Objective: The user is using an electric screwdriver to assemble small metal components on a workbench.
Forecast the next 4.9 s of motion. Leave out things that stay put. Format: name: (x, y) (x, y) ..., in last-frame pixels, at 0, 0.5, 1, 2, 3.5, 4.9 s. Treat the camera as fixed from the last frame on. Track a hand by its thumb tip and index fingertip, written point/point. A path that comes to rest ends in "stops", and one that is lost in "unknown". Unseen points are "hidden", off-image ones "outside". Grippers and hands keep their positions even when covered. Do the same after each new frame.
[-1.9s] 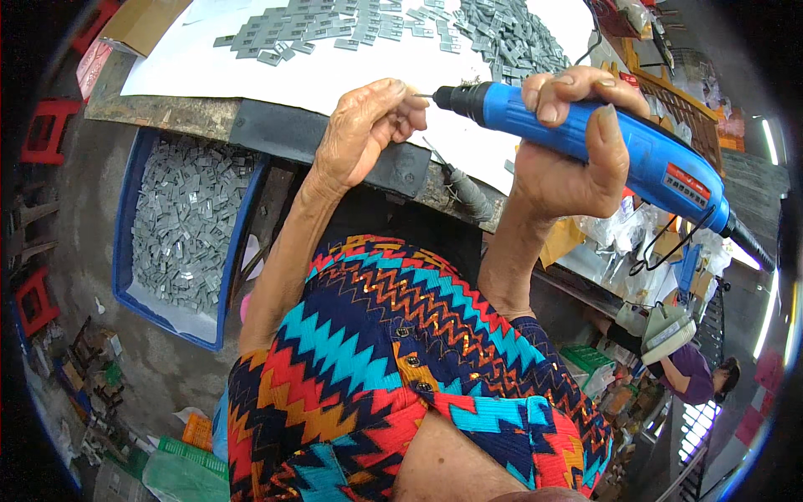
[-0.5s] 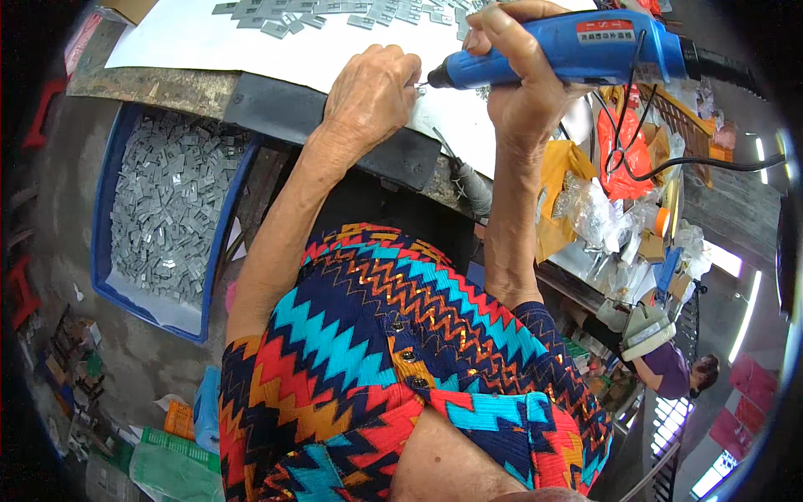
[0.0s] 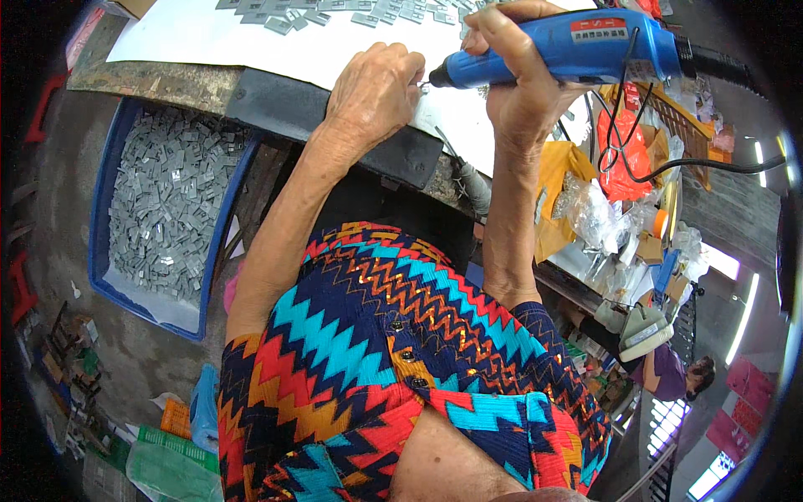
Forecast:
blue electric screwdriver: (562, 50) (561, 54) (565, 56) (612, 151) (604, 91) (611, 133)
left hand: (412, 88)/(412, 74) (409, 87)/(408, 76) (410, 85)/(407, 79) (413, 87)/(403, 77) (144, 180)/(141, 165) (454, 87)/(448, 75)
right hand: (494, 17)/(517, 8) (485, 21)/(509, 14) (465, 28)/(496, 20) (590, 125)/(605, 100) (588, 58)/(600, 58) (609, 106)/(618, 92)

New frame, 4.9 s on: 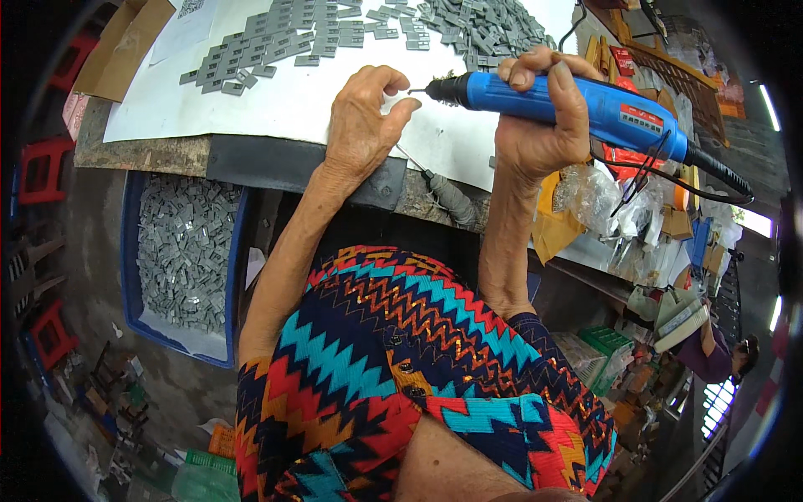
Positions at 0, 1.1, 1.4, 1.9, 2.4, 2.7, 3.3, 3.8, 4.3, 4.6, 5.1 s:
blue electric screwdriver: (572, 107) (571, 110) (552, 108) (560, 112) (563, 117) (562, 114) (569, 122) (576, 126) (581, 129) (575, 126) (573, 123)
left hand: (411, 100)/(402, 89) (392, 100)/(392, 91) (379, 97)/(389, 86) (395, 110)/(406, 96) (410, 115)/(404, 103) (410, 113)/(403, 104) (409, 114)/(407, 100) (369, 94)/(375, 73) (385, 97)/(387, 79) (344, 58)/(353, 41) (353, 66)/(359, 50)
right hand: (560, 76)/(570, 56) (560, 82)/(565, 64) (528, 77)/(536, 61) (539, 80)/(544, 63) (549, 85)/(554, 67) (552, 85)/(554, 67) (559, 89)/(566, 69) (576, 93)/(582, 76) (572, 101)/(581, 83) (566, 97)/(576, 78) (562, 94)/(572, 76)

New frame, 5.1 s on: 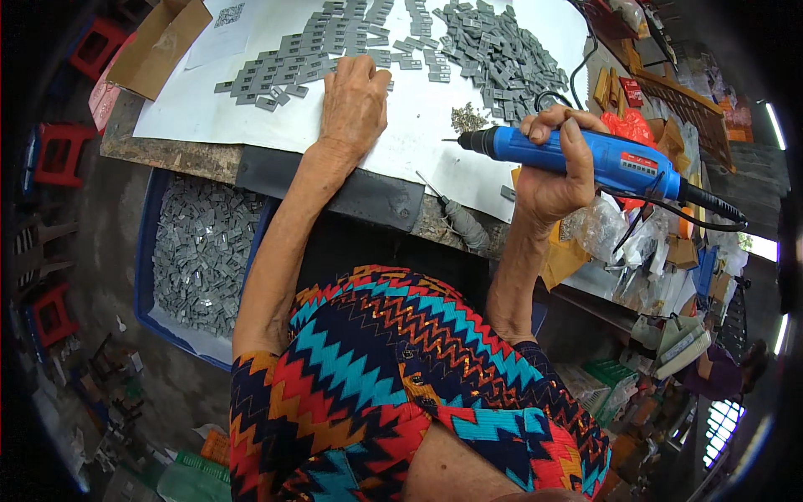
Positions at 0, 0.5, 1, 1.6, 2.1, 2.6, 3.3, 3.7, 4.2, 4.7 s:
blue electric screwdriver: (577, 156) (566, 131) (501, 69) (487, 63) (484, 67) (480, 54) (469, 65) (545, 94) (539, 103) (544, 122)
small grey plate: (386, 85) (393, 120) (396, 125) (397, 124) (397, 124) (397, 125) (394, 126) (393, 127) (380, 128) hidden
left hand: (380, 94)/(387, 79) (388, 122)/(386, 115) (392, 124)/(390, 115) (392, 126)/(391, 114) (393, 125)/(391, 114) (391, 125)/(387, 117) (397, 124)/(394, 116) (394, 126)/(389, 118) (384, 127)/(386, 115) (195, 221)/(191, 211)
right hand: (568, 129)/(578, 112) (553, 100)/(555, 81) (449, 44)/(462, 27) (430, 44)/(448, 26) (427, 48)/(444, 30) (399, 55)/(412, 45) (385, 84)/(407, 51) (494, 70)/(495, 52) (490, 82)/(496, 67) (521, 97)/(523, 79)

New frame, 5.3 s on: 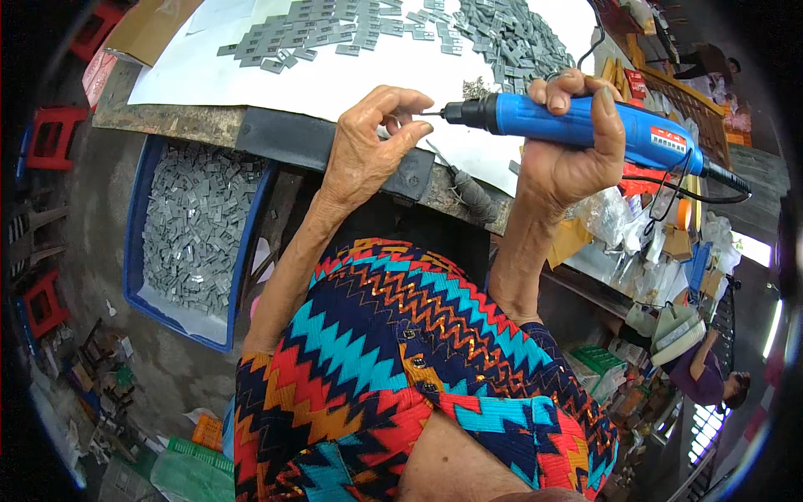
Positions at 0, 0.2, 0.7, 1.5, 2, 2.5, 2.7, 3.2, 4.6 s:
blue electric screwdriver: (587, 127) (588, 129) (590, 134) (586, 137) (589, 138) (595, 138) (595, 139) (595, 142) (602, 143)
left hand: (425, 130)/(429, 107) (427, 127)/(426, 110) (431, 128)/(428, 119) (430, 131)/(431, 122) (433, 136)/(435, 127) (433, 137)/(432, 123) (434, 136)/(429, 127) (433, 136)/(430, 129) (425, 123)/(426, 109)
right hand: (606, 102)/(606, 86) (606, 105)/(606, 89) (608, 110)/(612, 95) (606, 111)/(595, 91) (579, 112)/(580, 78) (601, 112)/(597, 85) (603, 112)/(596, 86) (598, 107)/(600, 91) (607, 114)/(611, 95)

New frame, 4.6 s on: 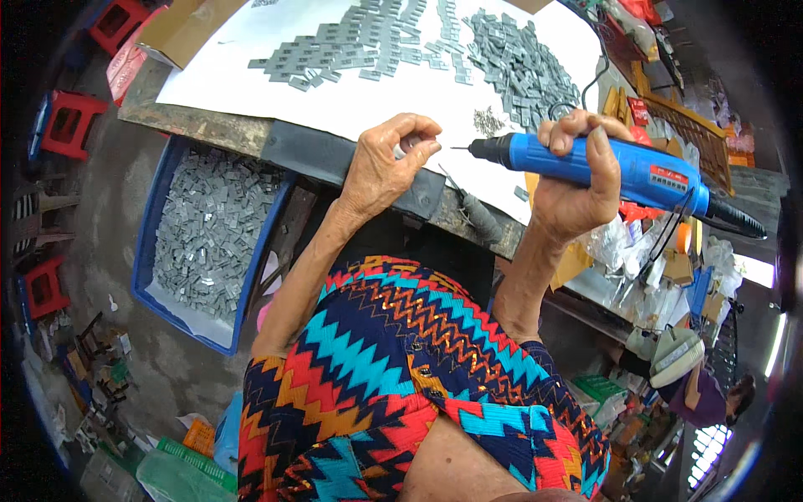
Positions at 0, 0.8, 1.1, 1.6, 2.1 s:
blue electric screwdriver: (596, 164) (594, 162) (595, 164) (594, 146) (548, 80)
small grey plate: (370, 74) (373, 76) (375, 80) (415, 116) (426, 122)
left hand: (436, 146)/(438, 133) (367, 87)/(370, 71) (367, 86)/(367, 74) (406, 118)/(408, 109) (418, 124)/(419, 116)
right hand: (600, 137)/(605, 119) (588, 136)/(596, 120) (589, 139)/(595, 120) (584, 119)/(586, 94) (507, 57)/(511, 44)

